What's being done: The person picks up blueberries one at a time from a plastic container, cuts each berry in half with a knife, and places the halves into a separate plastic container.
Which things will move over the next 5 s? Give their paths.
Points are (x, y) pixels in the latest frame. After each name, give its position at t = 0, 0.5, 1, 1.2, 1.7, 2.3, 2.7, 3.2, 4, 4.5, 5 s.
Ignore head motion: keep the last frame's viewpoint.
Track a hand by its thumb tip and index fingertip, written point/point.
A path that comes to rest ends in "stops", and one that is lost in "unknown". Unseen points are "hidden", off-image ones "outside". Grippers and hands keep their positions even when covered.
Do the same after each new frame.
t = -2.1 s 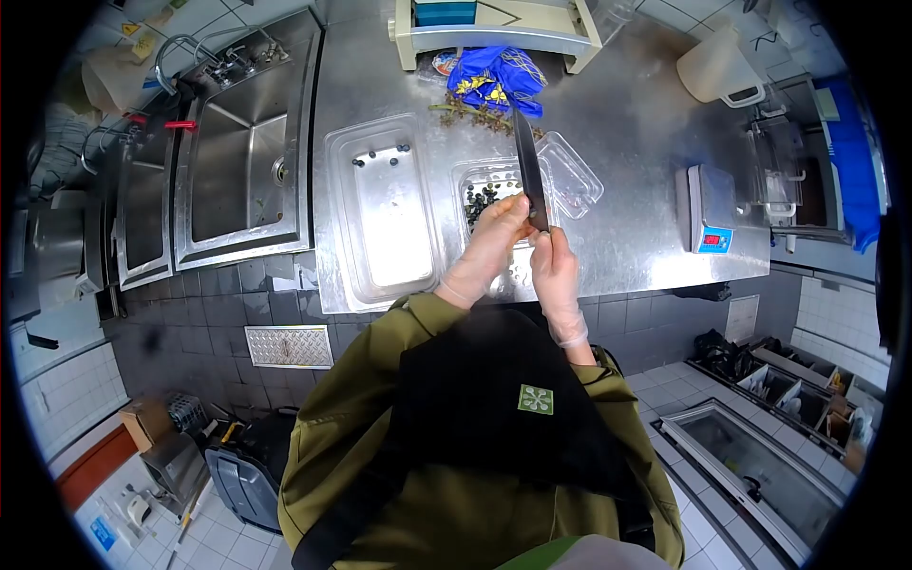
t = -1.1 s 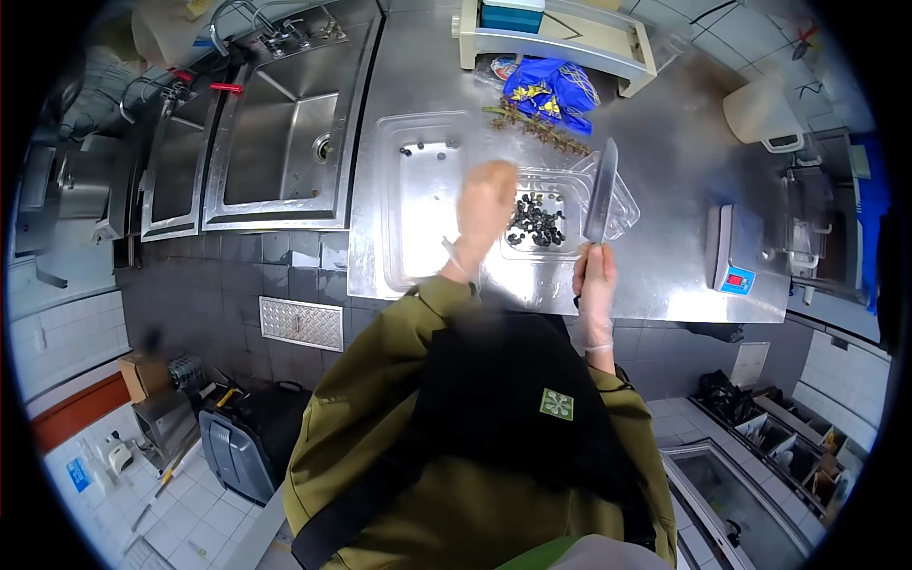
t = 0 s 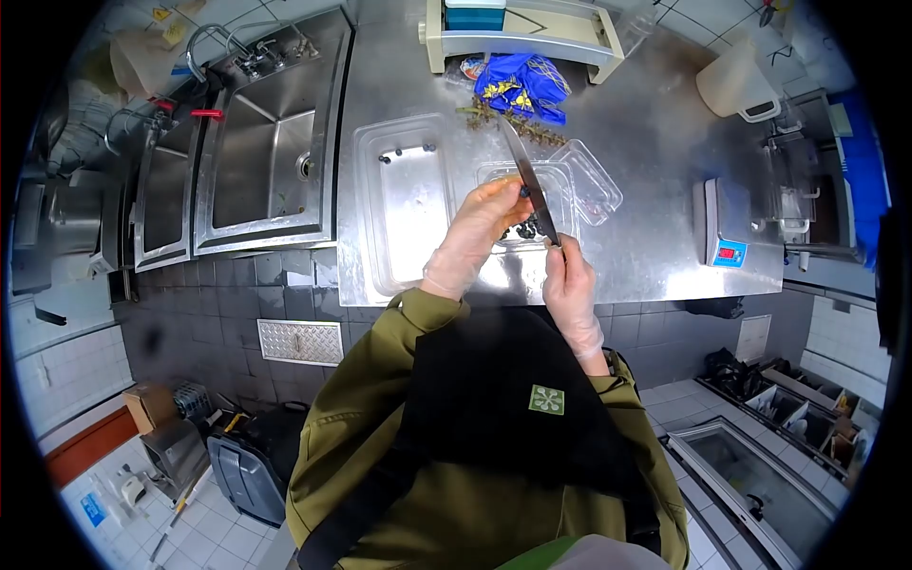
kitchen knife: (533, 190) (536, 185) (545, 187) (546, 184) (547, 184) (546, 179) (546, 179) (552, 183) (569, 196) (547, 187) (545, 193)
dark blueberry: (524, 192) (535, 197) (547, 214) (550, 214) (544, 211) (539, 209) (544, 212) (544, 211) hidden hidden hidden
dark blueberry: (399, 151) (399, 151) (399, 151) (399, 151) (399, 151) (399, 151) (399, 151) (399, 151) (456, 161) (506, 173) (539, 193)
left hand: (515, 184)/(528, 182) (527, 189)/(544, 187) (529, 191)/(544, 184) (541, 202)/(554, 191) (532, 197)/(543, 189) (530, 194)/(550, 204) (543, 208)/(541, 196) (536, 201)/(542, 193) (402, 155)/(402, 152) (497, 174)/(508, 168) (531, 186)/(548, 187)
right hand: (554, 249)/(553, 239) (551, 249)/(552, 239) (559, 250)/(558, 241) (559, 248)/(555, 243) (558, 248)/(553, 246) (554, 240)/(546, 250) (550, 236)/(543, 246) (554, 230)/(545, 243) (572, 244)/(560, 255) (557, 249)/(553, 249) (560, 257)/(563, 245)

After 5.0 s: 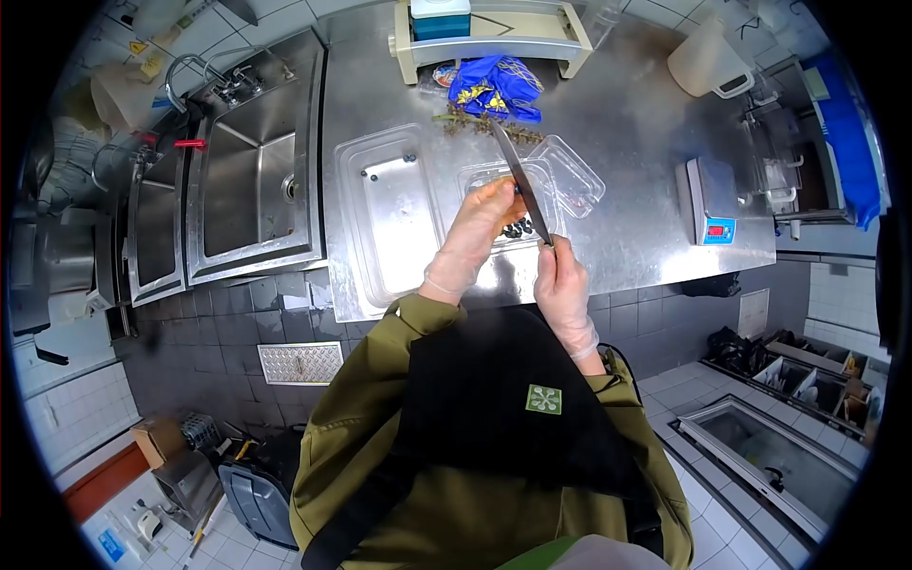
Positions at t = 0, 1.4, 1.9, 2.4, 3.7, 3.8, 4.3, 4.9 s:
kitchen knife: (524, 190) (530, 191) (533, 187) (531, 185) (557, 193) (552, 193) (531, 193) (530, 200)
dark blueberry: (373, 178) (373, 178) (373, 178) (373, 178) hidden hidden (484, 183) (522, 206)
left hand: (509, 184)/(527, 183) (513, 192)/(523, 181) (522, 201)/(528, 190) (515, 193)/(530, 192) (383, 169)/(379, 167) (378, 172)/(375, 173) (478, 186)/(481, 171) (512, 199)/(530, 192)
right hand: (545, 251)/(547, 238) (543, 255)/(542, 246) (543, 249)/(538, 252) (541, 247)/(538, 249) (560, 246)/(550, 256) (560, 245)/(548, 258) (546, 257)/(540, 256) (551, 265)/(550, 256)

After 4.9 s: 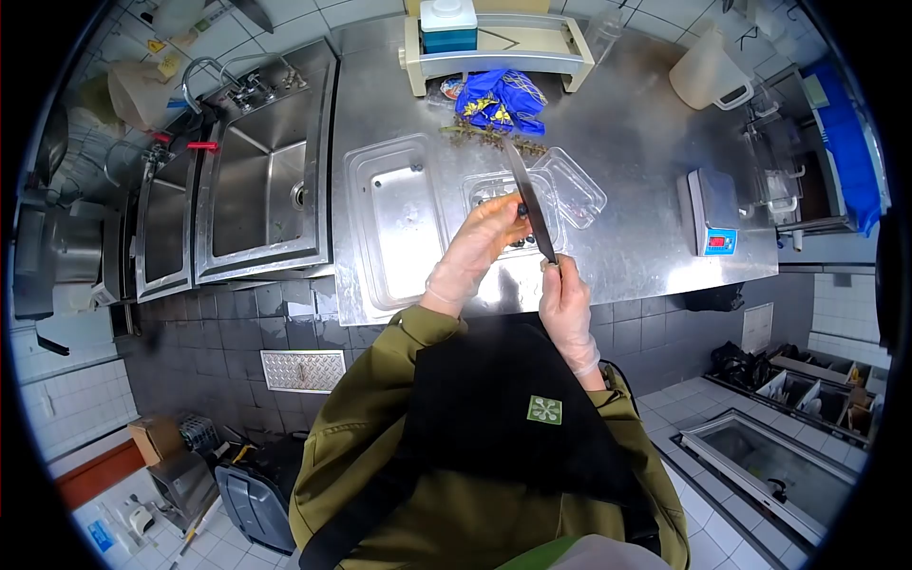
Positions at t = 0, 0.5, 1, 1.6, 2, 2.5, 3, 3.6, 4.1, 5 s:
kitchen knife: (530, 205) (530, 204) (534, 196) (536, 188) (534, 186) (533, 181) (529, 183) (526, 190) (573, 201) (521, 196)
dark blueberry: (378, 184) (378, 184) (378, 184) (378, 184) (378, 184) (378, 184) (378, 184) (378, 184) (378, 184) (489, 182)
left hand: (513, 203)/(531, 198) (528, 211)/(545, 209) (519, 196)/(527, 194) (517, 190)/(525, 185) (518, 189)/(526, 182) (529, 195)/(533, 185) (523, 189)/(539, 190) (525, 194)/(533, 190) (507, 207)/(505, 193) (477, 184)/(488, 175)
right hand: (550, 268)/(549, 260) (545, 261)/(546, 259) (545, 253)/(546, 255) (545, 244)/(545, 243) (545, 244)/(546, 242) (542, 235)/(540, 239) (539, 232)/(539, 238) (538, 239)/(535, 245) (576, 250)/(569, 260) (540, 256)/(539, 252)

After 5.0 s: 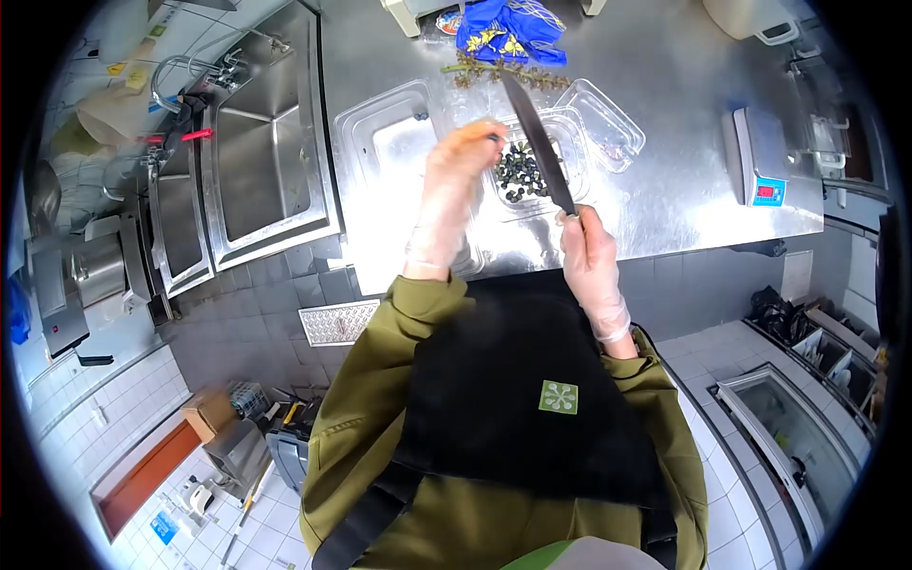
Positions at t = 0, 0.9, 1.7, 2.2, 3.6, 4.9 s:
kitchen knife: (542, 150) (562, 157) (558, 145) (555, 138) (587, 138) (572, 151)
dark blueberry: (497, 138) (547, 156) (550, 154) (552, 154) (556, 160) hidden
dark blueberry: (425, 115) (425, 115) (425, 115) (425, 115) (425, 115) (443, 119)
left hand: (483, 141)/(496, 127) (538, 157)/(553, 147) (537, 148)/(548, 135) (547, 152)/(554, 137) (557, 161)/(556, 147) (447, 127)/(444, 119)
right hand: (568, 223)/(567, 216) (581, 232)/(579, 223) (578, 217)/(576, 217) (573, 209)/(574, 212) (584, 197)/(573, 210) (583, 217)/(569, 229)

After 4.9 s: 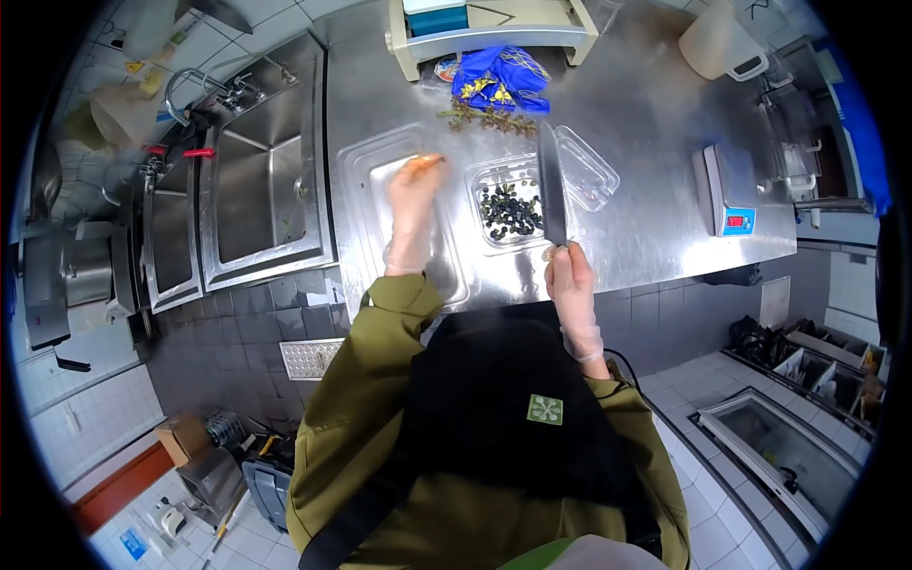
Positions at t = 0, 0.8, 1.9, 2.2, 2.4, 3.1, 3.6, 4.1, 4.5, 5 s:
dark blueberry: (439, 160) (524, 207) (550, 217) (547, 214) (549, 213) (554, 213) (548, 215) (549, 204) stops
left hand: (442, 167)/(440, 159) (510, 183)/(531, 174) (550, 216)/(564, 202) (538, 209)/(552, 200) (539, 206)/(555, 202) (548, 206)/(567, 201) (544, 210)/(565, 213) (529, 190)/(544, 184) stops
right hand: (560, 248)/(548, 259) (555, 259)/(553, 256) (564, 259)/(563, 258) (572, 263)/(568, 262) (571, 265)/(567, 265) (569, 264)/(568, 261) (561, 253)/(557, 252) (556, 250)/(552, 254) (556, 251)/(551, 257) (554, 252)/(557, 252)

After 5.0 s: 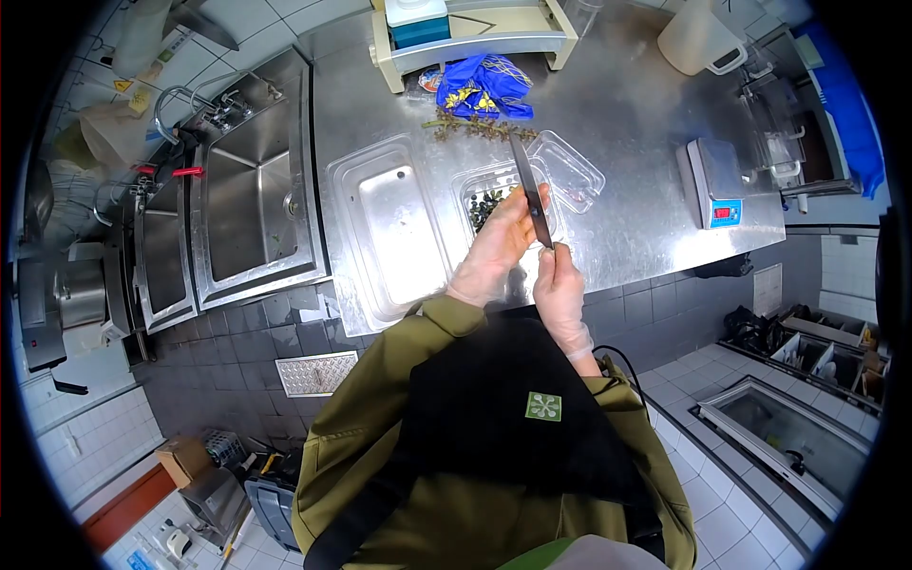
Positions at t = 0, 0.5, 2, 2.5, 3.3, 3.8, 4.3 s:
dark blueberry: (534, 209) (528, 213) (515, 213) (515, 216) (514, 212) (512, 215) (519, 213)
left hand: (522, 198)/(535, 184) (510, 195)/(528, 186) (504, 196)/(519, 195) (499, 197)/(520, 199) (504, 196)/(521, 189) (497, 195)/(525, 195) (520, 208)/(533, 193)

